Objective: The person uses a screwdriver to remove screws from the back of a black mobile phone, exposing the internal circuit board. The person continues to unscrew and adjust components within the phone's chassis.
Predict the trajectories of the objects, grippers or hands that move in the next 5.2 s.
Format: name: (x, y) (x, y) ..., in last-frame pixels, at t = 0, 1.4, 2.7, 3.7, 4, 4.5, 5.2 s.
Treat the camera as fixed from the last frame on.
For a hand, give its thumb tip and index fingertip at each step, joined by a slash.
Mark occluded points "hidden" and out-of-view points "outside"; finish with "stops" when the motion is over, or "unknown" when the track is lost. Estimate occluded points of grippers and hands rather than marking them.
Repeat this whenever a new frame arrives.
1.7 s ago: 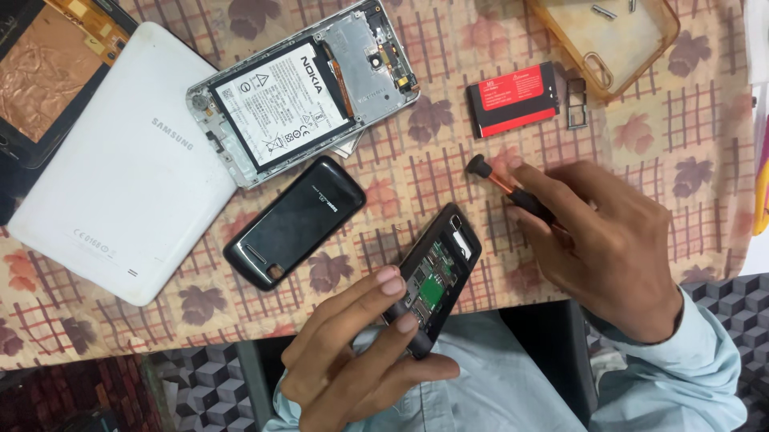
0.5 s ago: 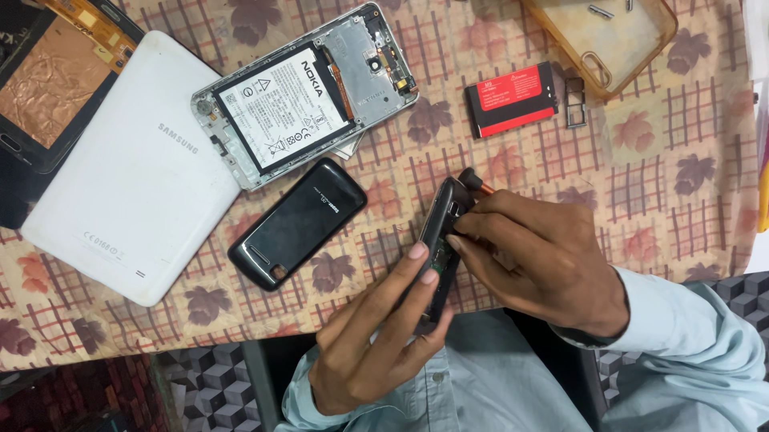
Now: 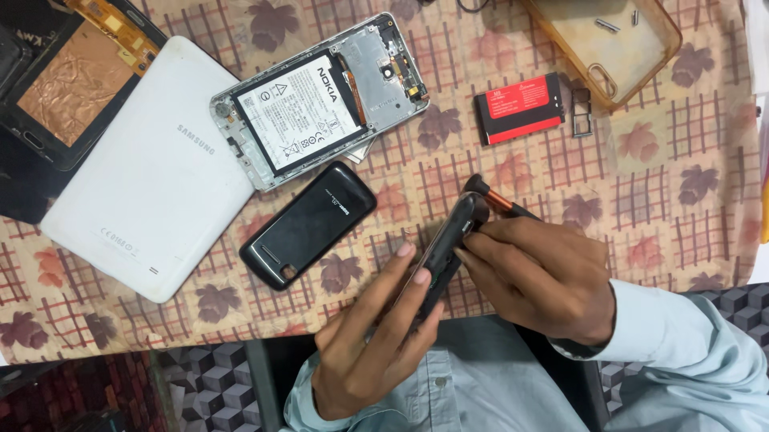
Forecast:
black phone with exposed circuit board: (440, 264) (427, 284) (442, 266) (438, 272) (437, 274) (435, 271) (424, 269)
orange and black screwdriver: (519, 212) (550, 215) (603, 297) (578, 302) (548, 337) (512, 338) (513, 340)
left hand: (436, 304)/(418, 269) (412, 299)/(409, 242) (456, 309)/(465, 243) (448, 309)/(461, 253) (450, 310)/(458, 256) (438, 300)/(453, 250) (428, 295)/(445, 256)
right hand: (466, 250)/(473, 236) (529, 221)/(541, 167) (612, 312)/(585, 293) (603, 312)/(544, 298) (544, 346)/(562, 330) (483, 357)/(527, 340) (518, 337)/(505, 333)

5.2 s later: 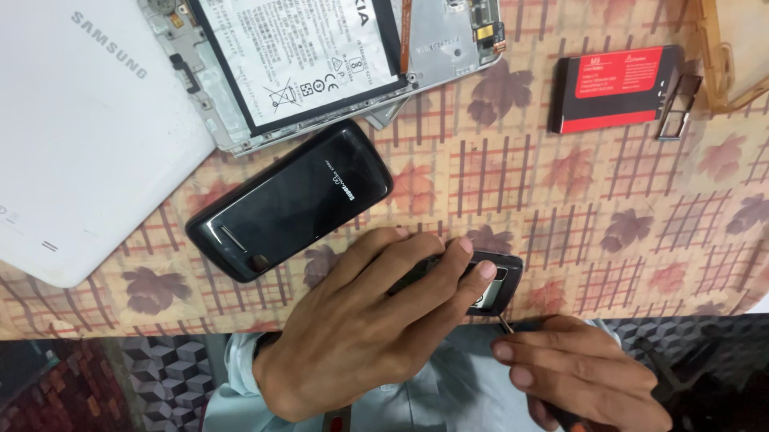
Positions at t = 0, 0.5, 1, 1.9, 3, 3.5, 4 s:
orange and black screwdriver: (543, 386) (552, 382) (543, 378) (555, 374) (556, 375) (560, 380) (555, 384)
right hand: (549, 382)/(528, 368) (540, 394)/(549, 356) (529, 389)/(585, 379) (547, 387)/(581, 378) (543, 392)/(597, 392) (543, 388)/(598, 389) (539, 384)/(597, 406)

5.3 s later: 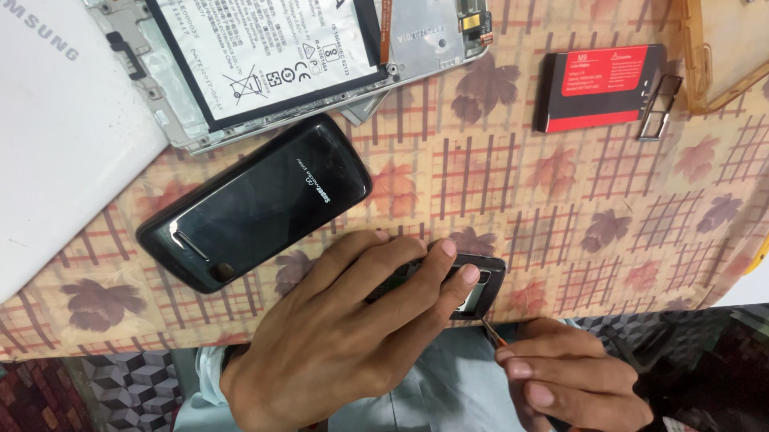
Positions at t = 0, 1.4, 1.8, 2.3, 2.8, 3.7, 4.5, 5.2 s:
right hand: (505, 389)/(548, 386) (554, 393)/(593, 405) (530, 378)/(576, 402) (478, 386)/(559, 379) (502, 394)/(551, 386) (500, 389)/(566, 380) (496, 382)/(567, 383) (516, 385)/(578, 377)

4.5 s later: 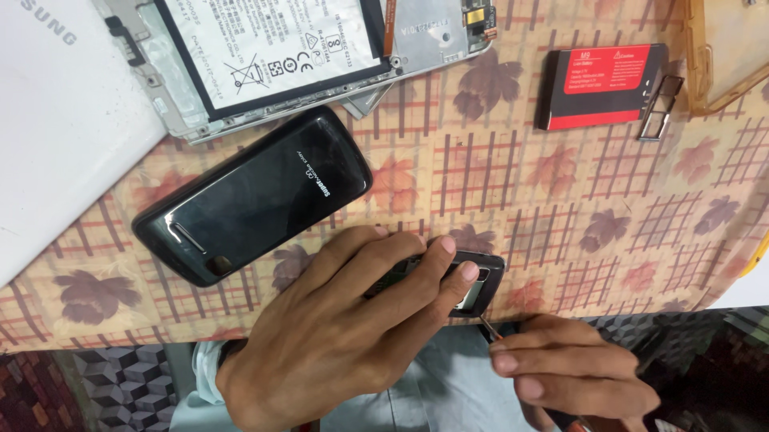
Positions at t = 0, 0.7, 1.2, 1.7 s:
right hand: (497, 383)/(568, 384) (517, 385)/(579, 378) (531, 388)/(576, 378) (540, 403)/(581, 386)

